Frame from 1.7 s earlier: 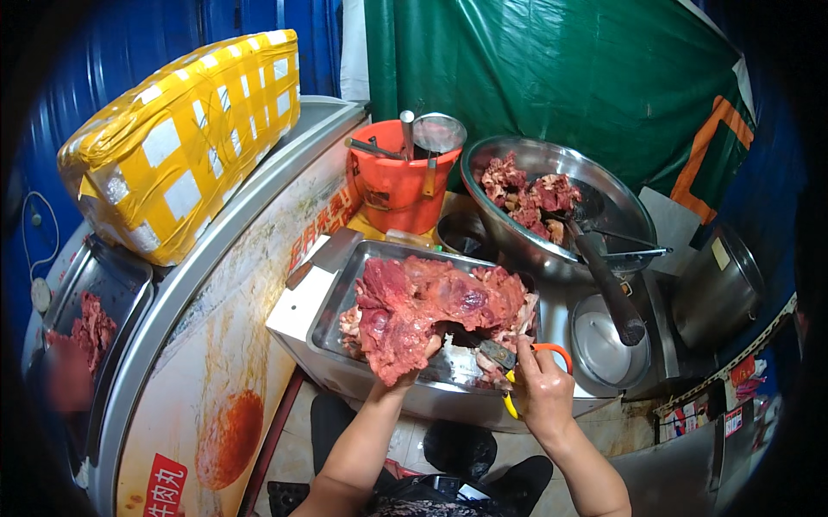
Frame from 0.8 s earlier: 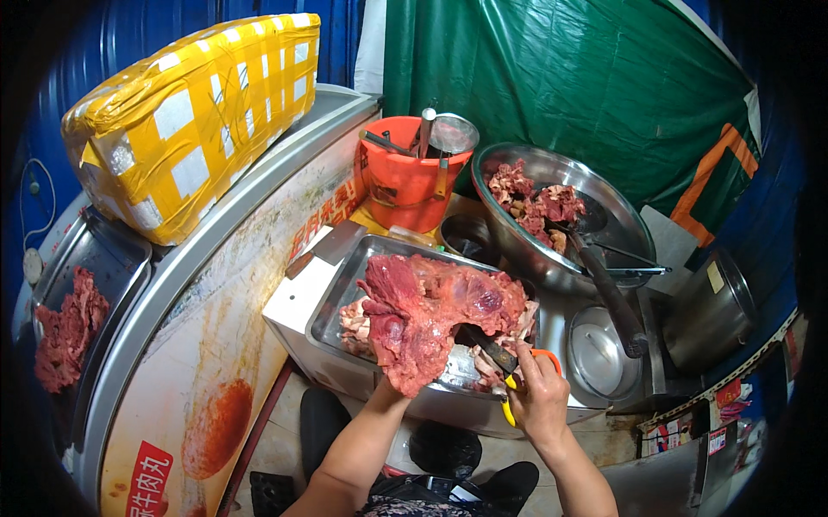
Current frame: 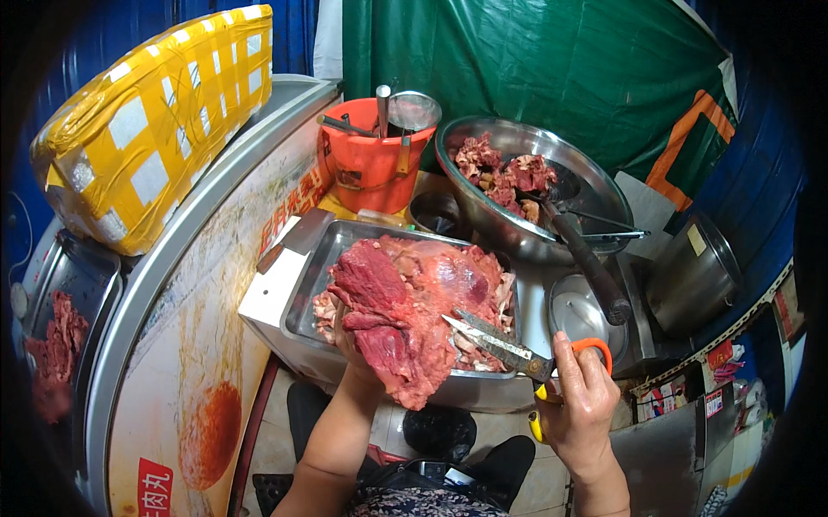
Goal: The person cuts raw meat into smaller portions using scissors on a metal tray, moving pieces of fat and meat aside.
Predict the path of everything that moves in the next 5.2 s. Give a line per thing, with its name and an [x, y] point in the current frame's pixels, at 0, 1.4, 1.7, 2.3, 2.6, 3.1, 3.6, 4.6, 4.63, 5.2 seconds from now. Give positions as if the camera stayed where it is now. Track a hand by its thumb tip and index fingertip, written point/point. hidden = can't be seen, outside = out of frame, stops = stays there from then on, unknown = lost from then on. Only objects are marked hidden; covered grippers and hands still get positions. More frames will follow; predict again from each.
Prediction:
scissors with orange and yellow handles: [541, 368] [553, 363] [543, 361] [540, 364] [542, 368] [618, 352] [597, 343] [600, 370] [599, 371] [590, 380]
large slab of raw meat: [392, 314] [373, 293] [386, 295] [393, 312] [392, 312] [384, 300] [381, 299] [423, 292] [423, 292] [401, 303]
left hand: [360, 310]/[369, 276] [418, 317]/[400, 282] [418, 315]/[406, 280] [351, 303]/[405, 283] [354, 306]/[401, 282] [429, 333]/[410, 293] [417, 327]/[400, 293] [395, 288]/[414, 268] [392, 285]/[413, 268] [385, 267]/[413, 255]
right hand: [552, 385]/[560, 335] [556, 389]/[571, 334] [551, 386]/[561, 330] [549, 394]/[553, 338] [548, 398]/[554, 343] [616, 373]/[623, 351] [605, 345]/[606, 343] [600, 391]/[613, 366] [599, 393]/[613, 367] [589, 403]/[605, 375]

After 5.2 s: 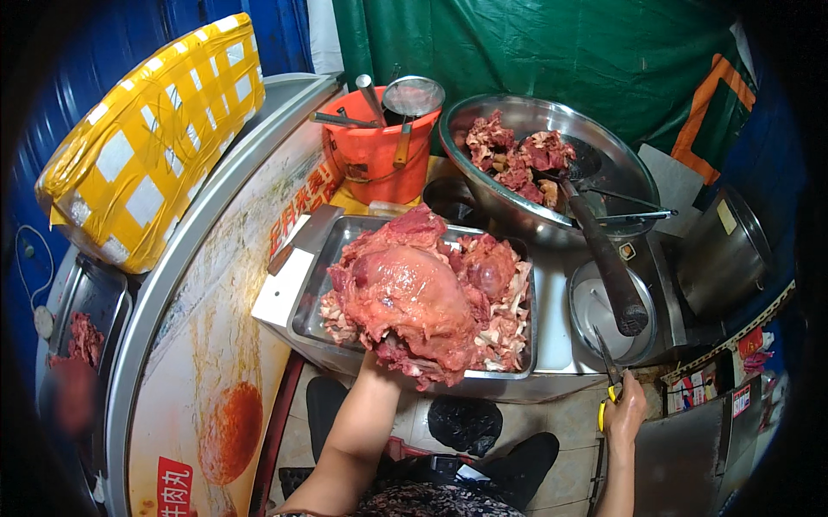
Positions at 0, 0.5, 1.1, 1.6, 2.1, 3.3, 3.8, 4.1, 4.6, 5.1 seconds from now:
scissors with orange and yellow handles: [613, 377] [610, 370] [586, 360] [580, 353] [566, 367] [563, 392] [555, 394] [554, 398] [550, 400] [550, 405]
large slab of raw meat: [408, 300] [363, 273] hidden [71, 336] [73, 319] stops
pile of pale fat scraps: [336, 318] [336, 318] [336, 318] [336, 318] [336, 318] [354, 250] stops
left hand: [380, 266]/[412, 251] [287, 265]/[322, 236] unknown
right hand: [611, 403]/[629, 373] [607, 384]/[621, 358] [584, 369]/[598, 346] [586, 374]/[600, 344] [571, 386]/[582, 354] [563, 415]/[576, 382] [553, 416]/[565, 381] [553, 420]/[565, 384] [549, 422]/[561, 387] [550, 426]/[563, 393]

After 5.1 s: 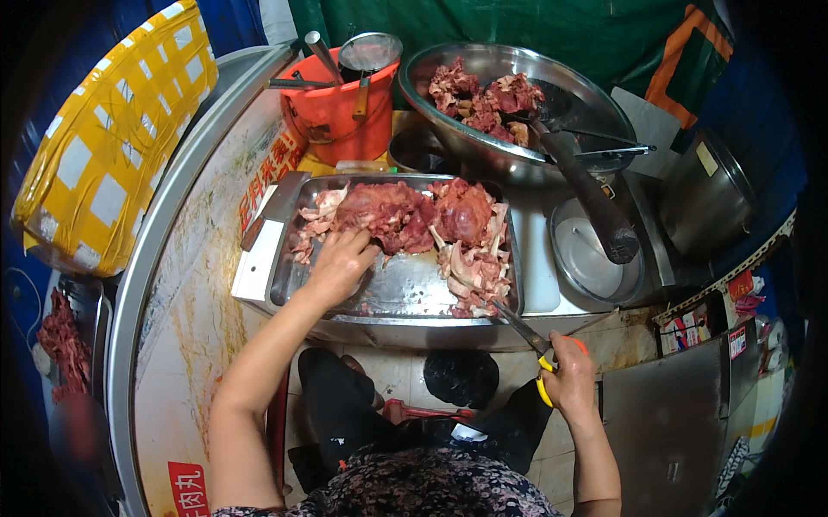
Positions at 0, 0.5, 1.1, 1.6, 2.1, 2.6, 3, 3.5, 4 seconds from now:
scissors with orange and yellow handles: [543, 349] [549, 357] [531, 348] [455, 320] [470, 328] [457, 247] [440, 228] [421, 225] [398, 246]
chunk of raw red meat: [386, 216] [392, 216] [394, 209] [385, 208] [394, 210] [384, 216] [385, 216] [372, 211] [355, 221]
left hand: [359, 263]/[368, 252] [365, 237]/[372, 196] [363, 218]/[364, 191] [355, 208]/[341, 189] [375, 196]/[363, 184] [369, 203]/[356, 193] [372, 203]/[356, 195] [353, 191]/[351, 198] [318, 212]/[338, 196]
right hand: [547, 371]/[555, 335] [551, 380]/[562, 345] [534, 371]/[542, 335] [471, 336]/[468, 303] [483, 340]/[474, 316] [469, 265]/[473, 247] [432, 238]/[432, 234] [428, 243]/[432, 225] [414, 265]/[408, 242]

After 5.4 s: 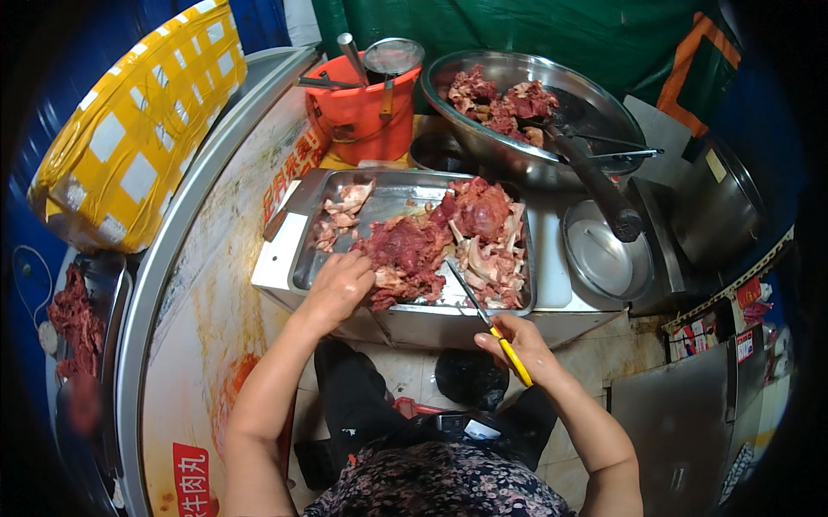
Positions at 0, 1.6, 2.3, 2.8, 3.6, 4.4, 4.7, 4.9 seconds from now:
scissors with orange and yellow handles: [489, 321] [438, 273] [445, 270] [438, 271] [443, 280] [431, 283] [428, 277] [438, 285]
chunk of raw red meat: [402, 258] [385, 250] [385, 250] [392, 243] [386, 244] stops
left hand: [366, 287]/[366, 280] [365, 294]/[364, 289] [365, 291]/[356, 283] [398, 244]/[382, 244] [380, 245]/[367, 245] stops
right hand: [476, 339]/[488, 338] [436, 287]/[456, 272] [427, 278]/[450, 293] [425, 280]/[451, 285] [437, 298]/[460, 285] [427, 299]/[450, 289] [424, 293]/[446, 282] [434, 299]/[454, 289]

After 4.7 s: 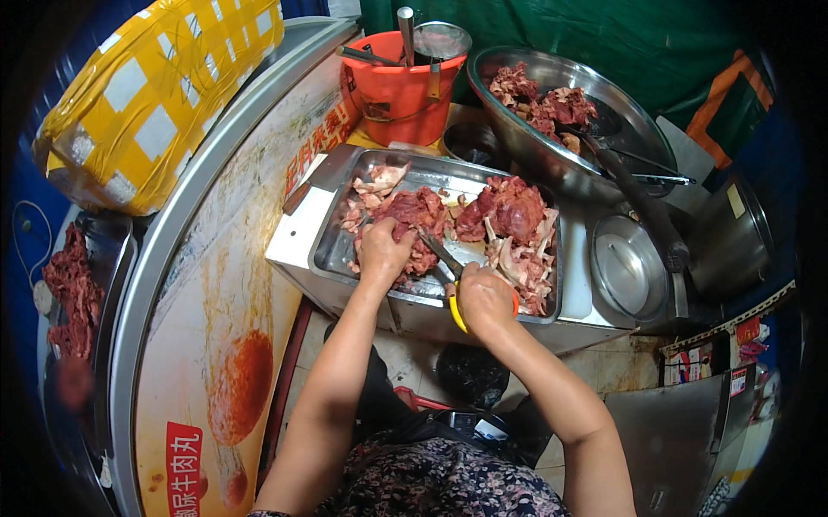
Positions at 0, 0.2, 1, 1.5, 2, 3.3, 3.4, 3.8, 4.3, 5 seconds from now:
scissors with orange and yellow handles: [458, 273] [467, 282] [461, 273] [468, 274] [477, 265] [508, 269] [500, 267] [501, 262] [495, 260] [469, 237]
right hand: [451, 289]/[475, 280] [462, 296]/[482, 288] [460, 288]/[480, 285] [461, 285]/[482, 283] [467, 270]/[491, 295] [507, 285]/[522, 270] [506, 282]/[516, 263] [515, 273]/[519, 262] [510, 273]/[510, 252] [488, 242]/[478, 218]

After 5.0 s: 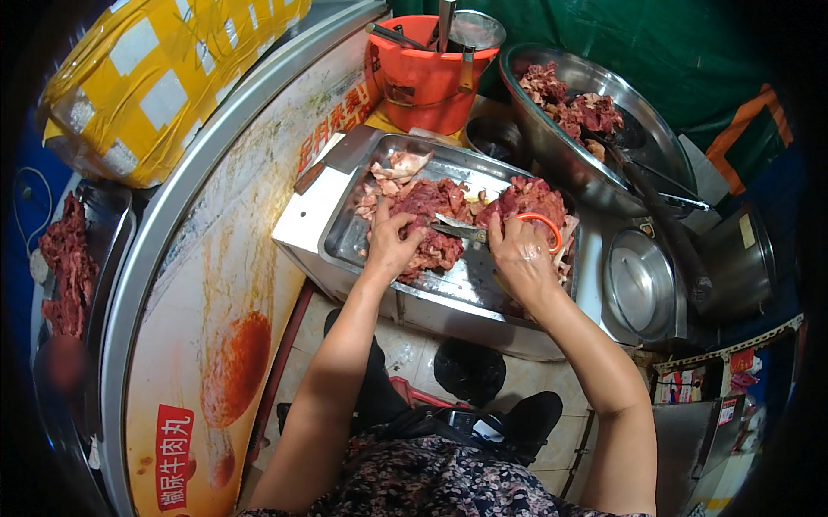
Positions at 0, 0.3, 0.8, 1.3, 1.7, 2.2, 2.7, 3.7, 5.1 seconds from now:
scissors with orange and yellow handles: [488, 237] [483, 243] [489, 246] [483, 252] [504, 265] [522, 285] [524, 289] [504, 257] [493, 249]
right hand: [507, 244]/[499, 218] [502, 253]/[497, 230] [479, 263]/[485, 259] [476, 262]/[475, 278] [498, 276]/[497, 301] [533, 299]/[538, 278] [533, 301]/[538, 289] [518, 269]/[520, 259] [508, 256]/[505, 246]

